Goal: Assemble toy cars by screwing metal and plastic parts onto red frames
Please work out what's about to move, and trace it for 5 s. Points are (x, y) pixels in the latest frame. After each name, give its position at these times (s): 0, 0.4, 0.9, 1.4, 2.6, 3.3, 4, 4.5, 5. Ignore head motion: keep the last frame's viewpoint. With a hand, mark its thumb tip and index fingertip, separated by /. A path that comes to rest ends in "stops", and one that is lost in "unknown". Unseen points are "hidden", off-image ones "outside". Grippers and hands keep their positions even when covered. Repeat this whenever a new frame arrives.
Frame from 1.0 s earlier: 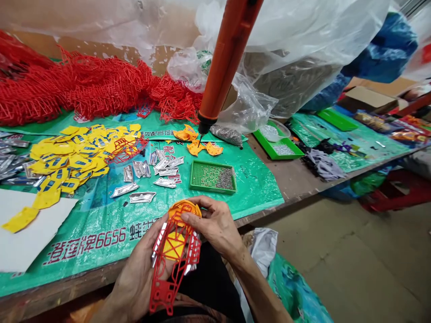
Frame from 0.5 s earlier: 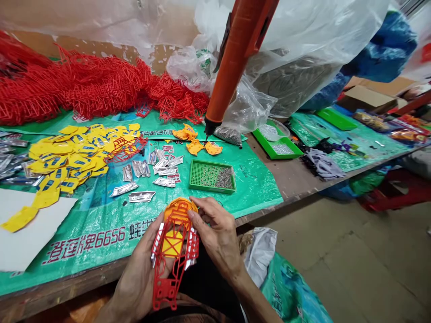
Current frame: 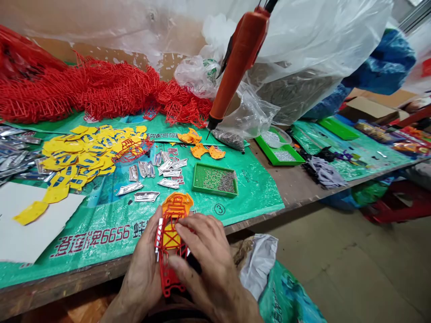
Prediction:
red toy car frame with orange hood and yellow roof: (172, 240) (164, 232) (165, 237) (166, 238) (170, 248) (171, 253) (173, 208) (161, 195) (161, 196)
left hand: (164, 217)/(171, 202) (155, 211)/(168, 197) (155, 205)/(172, 194) (155, 208)/(173, 200) (170, 216)/(168, 212) (185, 222)/(193, 214) (163, 207)/(174, 201) (175, 206)/(170, 201) (180, 207)/(176, 195)
right hand: (172, 260)/(177, 228) (164, 280)/(153, 261) (174, 281)/(163, 262) (173, 277)/(161, 262) (195, 232)/(188, 214) (188, 217)/(191, 218) (194, 241)/(184, 231) (197, 228)/(202, 206) (188, 210)/(192, 197)

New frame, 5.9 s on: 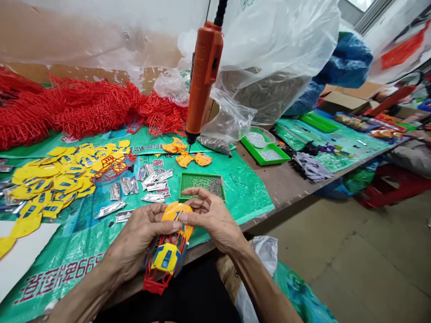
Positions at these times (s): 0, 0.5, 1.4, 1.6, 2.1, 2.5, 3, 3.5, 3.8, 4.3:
red toy car frame with orange hood and yellow roof: (168, 249) (172, 240) stops
orange electric screwdriver: (203, 80) (203, 80) (203, 80) (204, 72) (213, 98) (212, 108) (212, 110) (212, 109) (219, 93) (208, 115)
left hand: (184, 225)/(181, 219) (182, 215)/(180, 209) (182, 210)/(181, 205) stops
right hand: (180, 219)/(185, 193) (179, 212)/(181, 195) (202, 146)/(219, 124) (187, 104)/(206, 73) (187, 124)/(196, 116) (186, 128)/(197, 125) (187, 131)/(196, 120) (185, 133)/(193, 124) (186, 120)/(195, 113) (173, 145)/(188, 114)

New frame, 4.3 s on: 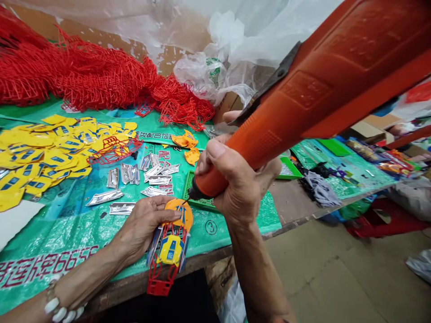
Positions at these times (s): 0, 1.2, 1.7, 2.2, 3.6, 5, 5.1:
orange electric screwdriver: (296, 108) (297, 99) (310, 104) (310, 102) (280, 99) (294, 105) (292, 108)
left hand: (184, 214)/(185, 207) (185, 214)/(184, 207) (182, 215)/(181, 202) (185, 207)/(182, 205) (188, 206)/(182, 208) (187, 218)/(183, 201) (185, 218)/(182, 201)
right hand: (209, 141)/(236, 103) (208, 139)/(219, 132) (218, 136)/(239, 112) (214, 137)/(236, 111) (197, 139)/(214, 119) (216, 135)/(231, 110) (213, 138)/(228, 112)

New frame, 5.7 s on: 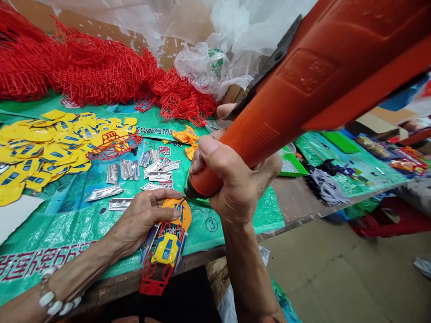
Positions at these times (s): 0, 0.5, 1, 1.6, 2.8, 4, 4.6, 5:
orange electric screwdriver: (290, 97) (274, 112) (305, 84) (283, 98) (304, 108) (295, 118) (293, 107) (291, 110)
right hand: (202, 136)/(214, 151) (184, 159)/(200, 161) (228, 126)/(245, 111) (214, 134)/(230, 123) (229, 132)/(247, 110) (200, 166)/(222, 133) (220, 140)/(229, 144) (222, 142)/(234, 138)

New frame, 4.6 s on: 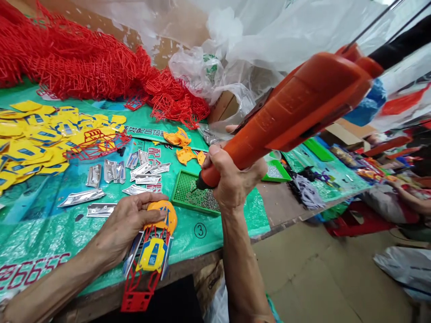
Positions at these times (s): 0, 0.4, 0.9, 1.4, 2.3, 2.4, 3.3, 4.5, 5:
orange electric screwdriver: (283, 117) (282, 119) (281, 117) (288, 109) (274, 113) (273, 112) (295, 115) (297, 141) (297, 131)
left hand: (170, 212)/(167, 198) (171, 213)/(166, 200) (171, 211)/(167, 198) (172, 211)/(166, 196) (172, 210)/(164, 195) (172, 211)/(163, 195) (172, 223)/(172, 204) unknown
right hand: (212, 145)/(221, 149) (214, 147)/(225, 144) (211, 148)/(221, 146) (213, 144)/(226, 142) (210, 146)/(221, 145) (210, 146)/(220, 147) (196, 141)/(222, 105) (196, 156)/(218, 194) unknown

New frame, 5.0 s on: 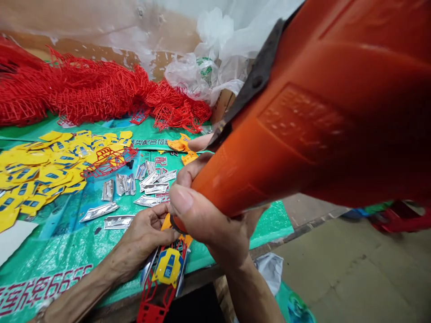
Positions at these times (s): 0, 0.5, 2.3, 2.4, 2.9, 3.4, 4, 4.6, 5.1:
red toy car frame with orange hood and yellow roof: hidden (169, 264) (123, 272) (120, 277) (83, 308) outside hidden outside hidden
orange electric screwdriver: (306, 119) (304, 108) (237, 70) stops

